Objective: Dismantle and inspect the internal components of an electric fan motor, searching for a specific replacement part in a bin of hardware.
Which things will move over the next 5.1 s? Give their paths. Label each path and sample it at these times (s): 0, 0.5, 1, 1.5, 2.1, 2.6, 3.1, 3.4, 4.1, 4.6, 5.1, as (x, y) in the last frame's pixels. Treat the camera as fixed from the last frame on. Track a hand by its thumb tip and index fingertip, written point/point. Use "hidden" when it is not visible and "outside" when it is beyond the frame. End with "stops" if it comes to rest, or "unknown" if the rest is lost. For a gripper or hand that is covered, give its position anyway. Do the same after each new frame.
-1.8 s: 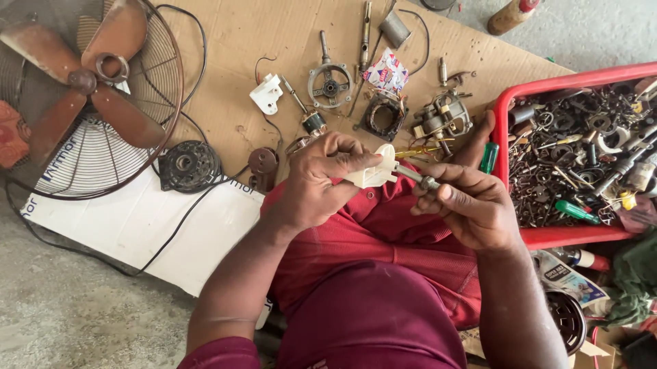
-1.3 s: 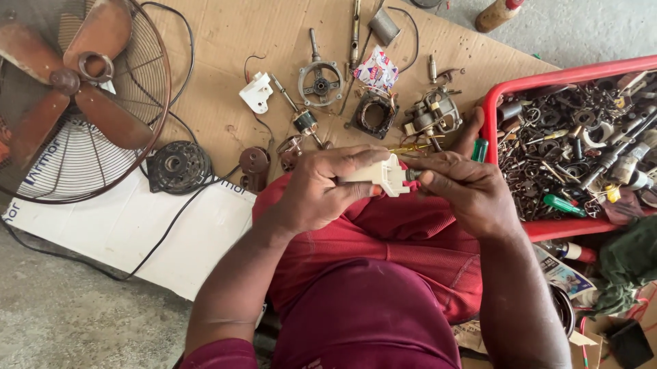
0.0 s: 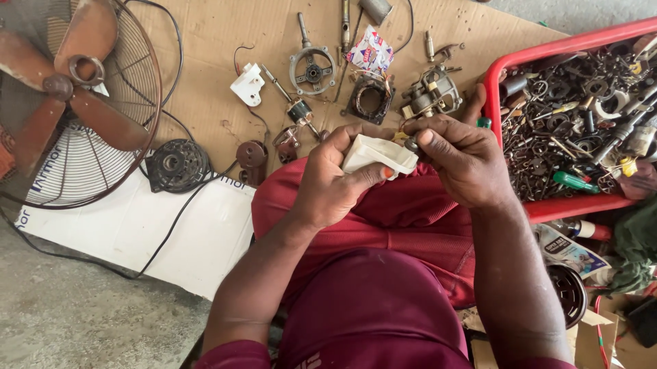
white plastic gearbox housing: (379, 156) (376, 150) (376, 149) (376, 152) (376, 154) (374, 153) (373, 160) (374, 162) (372, 176) (380, 170) (379, 170)
short metal shaft pin: (412, 145) (408, 135) (407, 135) (409, 138) (408, 139) (405, 141) (402, 139) (397, 144) (394, 163) (400, 159) (401, 158)
left hand: (387, 167)/(384, 135) (385, 163)/(380, 131) (385, 160)/(383, 131) (386, 164)/(380, 133) (385, 165)/(378, 136) (384, 165)/(379, 136) (382, 161)/(377, 143) (383, 165)/(374, 149) (388, 193)/(385, 163) (389, 181)/(386, 151) (389, 185)/(389, 153)
right hand: (423, 134)/(409, 129) (421, 128)/(411, 122) (423, 125)/(410, 120) (424, 131)/(413, 123) (424, 132)/(411, 125) (420, 134)/(406, 129) (413, 132)/(399, 129) (407, 138)/(394, 134) (404, 166)/(395, 153) (407, 163)/(399, 148) (410, 161)/(399, 143)

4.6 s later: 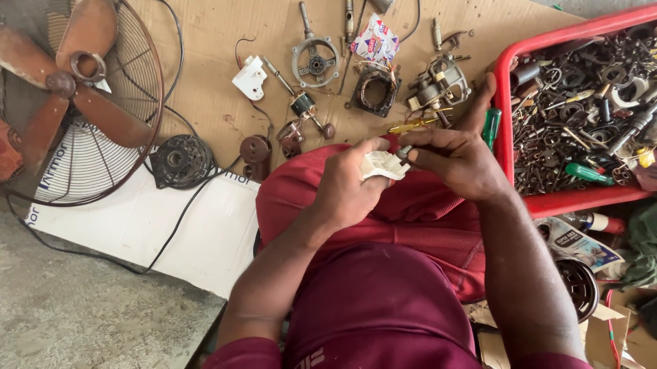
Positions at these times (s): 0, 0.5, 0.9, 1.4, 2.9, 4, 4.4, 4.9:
right hand: (411, 157)/(402, 141) (414, 155)/(403, 136) (416, 152)/(404, 140) (412, 147)/(402, 135) (412, 142)/(401, 132) (454, 114)/(427, 106) (443, 130)/(431, 115) (434, 137)/(413, 137)

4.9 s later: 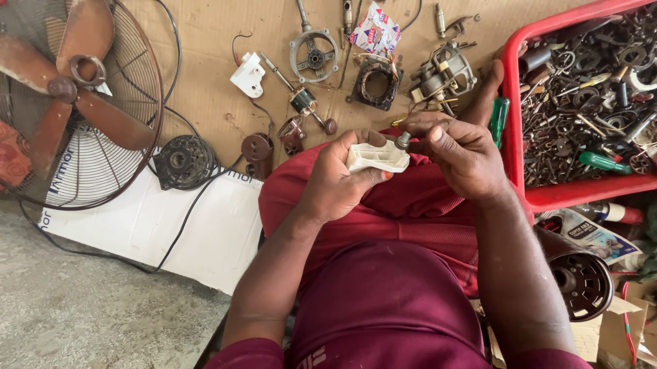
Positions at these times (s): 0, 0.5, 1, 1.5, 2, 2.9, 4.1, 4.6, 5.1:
white plastic gearbox housing: (377, 158) (377, 160) (369, 156) (366, 142) (287, 112) (287, 77) stops
short metal shaft pin: (402, 141) (400, 136) (398, 143) (398, 152) (402, 140) (424, 139) (527, 210) (525, 211) (521, 209)
short green-handled screwdriver: (604, 162) (604, 162) (604, 162) (604, 162) (604, 162) (604, 162) (604, 162) (617, 164) (576, 181)
left hand: (387, 170)/(384, 143) (379, 149)/(379, 143) (376, 148)/(375, 142) (372, 151)/(367, 128) (290, 120)/(281, 96) (412, 131)/(426, 128) (556, 216)/(522, 237) (551, 214)/(522, 236) (547, 214)/(520, 236)
right hand: (436, 131)/(414, 132) (414, 137)/(403, 127) (405, 143)/(400, 131) (397, 160)/(390, 145) (415, 144)/(412, 132) (428, 161)/(432, 145) (612, 154)/(617, 138) (599, 176)/(615, 163) (563, 192)/(560, 185)

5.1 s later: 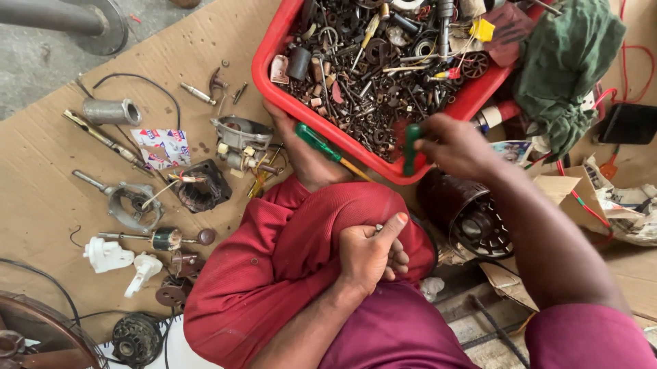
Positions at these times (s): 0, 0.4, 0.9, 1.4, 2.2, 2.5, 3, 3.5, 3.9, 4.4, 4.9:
short green-handled screwdriver: (412, 148) (374, 136) (378, 144) (383, 155) stops
right hand: (422, 147)/(419, 135) (392, 151)/(386, 110) (373, 102)/(400, 58) (386, 124)/(359, 93) (404, 162)/(387, 144) (401, 112)/(398, 101) (420, 94)/(424, 83) (399, 117)/(389, 110) (393, 118)/(389, 112) (340, 130)/(333, 98) (378, 140)/(361, 102)

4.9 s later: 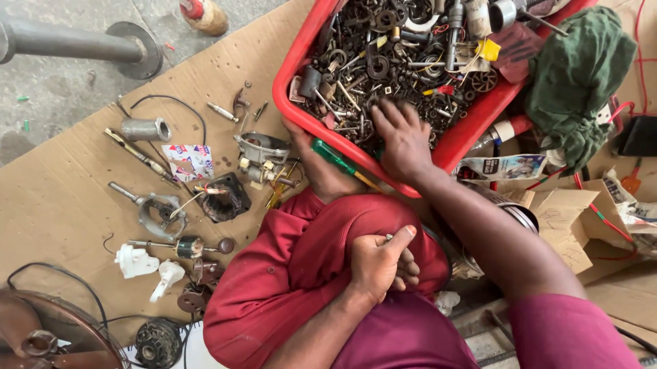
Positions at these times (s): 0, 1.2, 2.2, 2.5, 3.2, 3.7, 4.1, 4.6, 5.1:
small red and yellow tube: (438, 91) (438, 91) (438, 91) (438, 91) (438, 91) (438, 91) (421, 90) (394, 101) (363, 108)
right hand: (392, 144)/(376, 107) (393, 129)/(388, 119) (386, 147)/(358, 128) (404, 165)/(388, 144) (413, 134)/(389, 108) (382, 158)/(370, 127) (381, 131)/(391, 104) (367, 128)/(384, 101) (400, 109)/(443, 87)

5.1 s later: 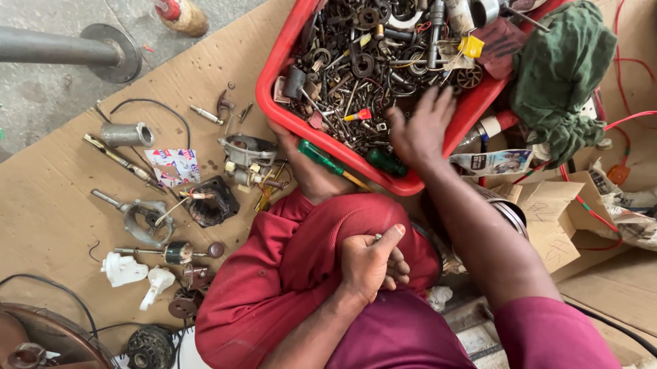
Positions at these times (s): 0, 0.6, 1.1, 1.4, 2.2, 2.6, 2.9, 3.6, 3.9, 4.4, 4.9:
white plastic ring: hidden hidden hidden hidden (414, 76) (419, 79) (423, 81) (433, 85) (417, 125) (422, 127) (422, 127)
long metal rod: hidden hidden hidden hidden hidden hidden hidden (391, 57) (401, 78) (453, 20) outside
right hand: (393, 110)/(435, 87) (361, 121)/(395, 94) (406, 103)/(412, 99) (456, 43)/(443, 53) (409, 88)/(410, 81) (452, 33)/(455, 54) outside (411, 118)/(424, 91) (425, 122)/(425, 106) outside (482, 55)/(479, 60)

